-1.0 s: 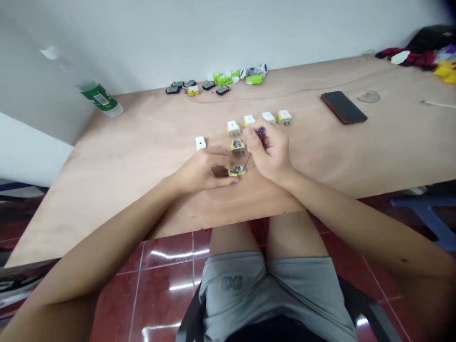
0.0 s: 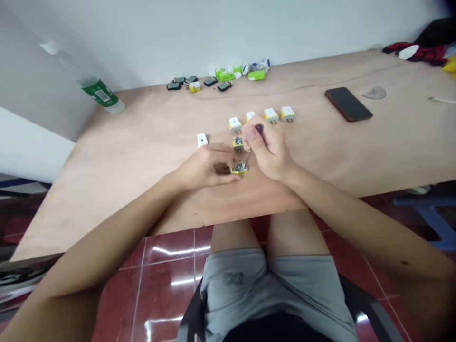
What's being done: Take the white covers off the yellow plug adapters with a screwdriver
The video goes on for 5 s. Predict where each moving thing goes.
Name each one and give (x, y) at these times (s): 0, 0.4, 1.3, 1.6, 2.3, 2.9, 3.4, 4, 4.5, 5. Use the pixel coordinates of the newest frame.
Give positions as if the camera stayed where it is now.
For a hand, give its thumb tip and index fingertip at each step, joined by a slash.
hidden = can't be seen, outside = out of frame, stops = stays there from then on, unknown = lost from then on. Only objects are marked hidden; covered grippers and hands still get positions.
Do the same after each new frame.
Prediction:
purple-handled screwdriver: (255, 139) (243, 140) (248, 154) (249, 155) (251, 156) (254, 159) (256, 160) (256, 161) (259, 159) (270, 141)
yellow plug adapter: (239, 168) (239, 169) (240, 172) (241, 175) stops
left hand: (242, 180)/(234, 175) (242, 179)/(235, 173) (247, 186)/(241, 173) (243, 184)/(243, 178) (243, 185)/(243, 184) (243, 182)/(246, 178) stops
right hand: (247, 130)/(248, 146) (224, 131)/(230, 148) (227, 110)/(246, 142) (222, 119)/(261, 145) (220, 114)/(228, 148) (220, 122)/(204, 113) (250, 147)/(257, 154) (254, 149)/(254, 152) (257, 163)/(259, 166) (255, 151)/(261, 153)

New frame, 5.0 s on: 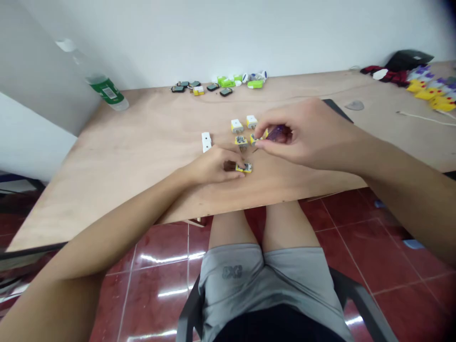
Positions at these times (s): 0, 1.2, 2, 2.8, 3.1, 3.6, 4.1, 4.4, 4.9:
purple-handled screwdriver: (271, 136) (251, 164) (251, 168) (250, 165) (250, 161) (234, 135) (234, 146) (233, 148) (235, 150)
left hand: (245, 176)/(246, 172) (239, 174)/(243, 165) (240, 174)/(242, 174) (239, 174)/(244, 176) (241, 176)/(243, 171) (232, 148)/(227, 145) (228, 154)/(224, 157) (228, 156)/(221, 158) (225, 158)/(223, 155)
right hand: (259, 145)/(263, 147) (244, 170)/(241, 172) (246, 174)/(242, 176) (245, 170)/(242, 172) (245, 165)/(244, 168) (227, 141)/(227, 146) (228, 148)/(230, 154) (228, 153)/(229, 157) (231, 153)/(228, 157)

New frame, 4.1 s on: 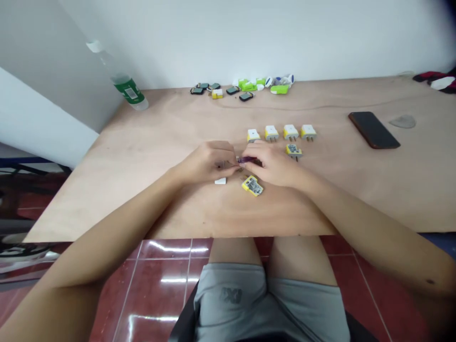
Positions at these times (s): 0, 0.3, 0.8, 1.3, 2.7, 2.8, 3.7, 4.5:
purple-handled screwdriver: (249, 160) (248, 163) (250, 165) (248, 165) (251, 165) (253, 162) (332, 181) (272, 136)
yellow plug adapter: (252, 186) (252, 186) (252, 186) (252, 186) (252, 186) (252, 186) (313, 172) (318, 152)
left hand: (242, 170)/(237, 172) (241, 173)/(234, 173) (238, 173)/(235, 169) (237, 172)/(236, 170) (235, 154)/(235, 158) (235, 151)/(233, 156) (237, 148)/(230, 157) (235, 145)/(229, 156)
right hand: (242, 162)/(244, 168) (241, 167)/(242, 172) (245, 166)/(241, 171) (246, 167)/(242, 170) (245, 163)/(240, 170) (248, 158)/(242, 166) (321, 178)/(307, 174) (271, 138)/(251, 132)

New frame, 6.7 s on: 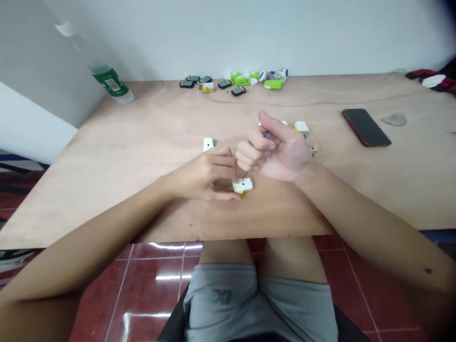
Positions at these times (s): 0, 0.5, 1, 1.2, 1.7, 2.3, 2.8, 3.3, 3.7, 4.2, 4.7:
purple-handled screwdriver: (264, 142) (264, 144) (263, 147) (264, 150) (263, 159) hidden hidden (249, 178) (247, 183) (243, 189) (260, 171)
yellow plug adapter: (242, 188) (243, 189) (243, 188) (243, 189) (242, 190) (242, 191) (243, 189) (243, 188) (243, 187) (242, 196) (243, 198)
white adapter cover: (244, 183) (244, 184) (244, 184) (244, 185) (244, 186) (245, 188) (245, 184) (244, 184) (245, 183) (243, 193) (245, 194)
right hand: (259, 103)/(276, 147) (263, 104)/(276, 152) (265, 107)/(273, 156) (266, 112)/(274, 161) (274, 136)/(272, 175) (250, 170)/(246, 187) (258, 135)/(266, 162) (239, 146)/(269, 166) (231, 138)/(259, 168) (229, 141)/(267, 167) (251, 169)/(271, 169)

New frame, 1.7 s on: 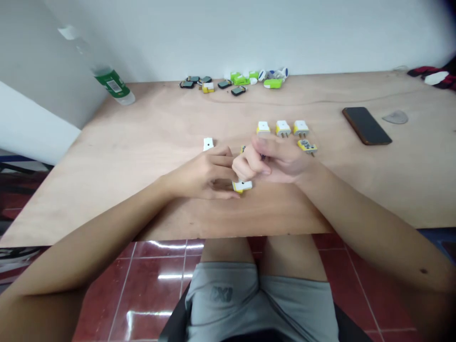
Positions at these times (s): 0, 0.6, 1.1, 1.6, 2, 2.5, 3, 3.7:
purple-handled screwdriver: (261, 158) hidden hidden (248, 177) (245, 181) (242, 187) (259, 169) (250, 186)
right hand: (271, 134)/(270, 173) (248, 168)/(245, 186) (255, 134)/(265, 160) (237, 145)/(268, 165) (229, 137)/(258, 167) (227, 140)/(266, 166) (250, 168)/(270, 168) (245, 180)/(255, 172)

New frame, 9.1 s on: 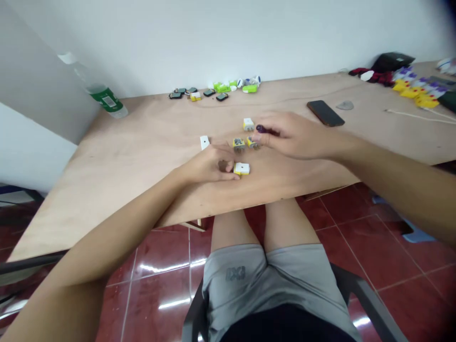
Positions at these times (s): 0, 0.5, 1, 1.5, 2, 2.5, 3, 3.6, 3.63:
purple-handled screwdriver: (264, 130) (252, 165) (262, 150) (201, 125) (189, 134) (186, 137) (219, 108) (250, 140) (250, 142)
yellow plug adapter: (241, 171) (241, 171) (245, 172) (252, 181) (250, 182) (250, 180) (247, 175) (239, 164) (239, 164)
white adapter cover: (242, 167) (242, 168) (248, 149) (200, 137) (194, 144) (194, 147) (193, 143) stops
left hand: (242, 179)/(227, 174) (244, 179)/(225, 173) (244, 180)/(226, 176) (250, 187)/(231, 183) (244, 187)/(231, 184) (247, 187)/(230, 184) (248, 185)/(230, 182) (241, 175)/(221, 171) (241, 175)/(220, 171)
right hand: (252, 138)/(263, 147) (243, 173)/(244, 170) (249, 154)/(247, 149) (206, 138)/(200, 136) (199, 141)/(185, 143) (196, 145)/(190, 146) (209, 100)/(224, 115) (242, 104)/(261, 130) (242, 104)/(261, 130)

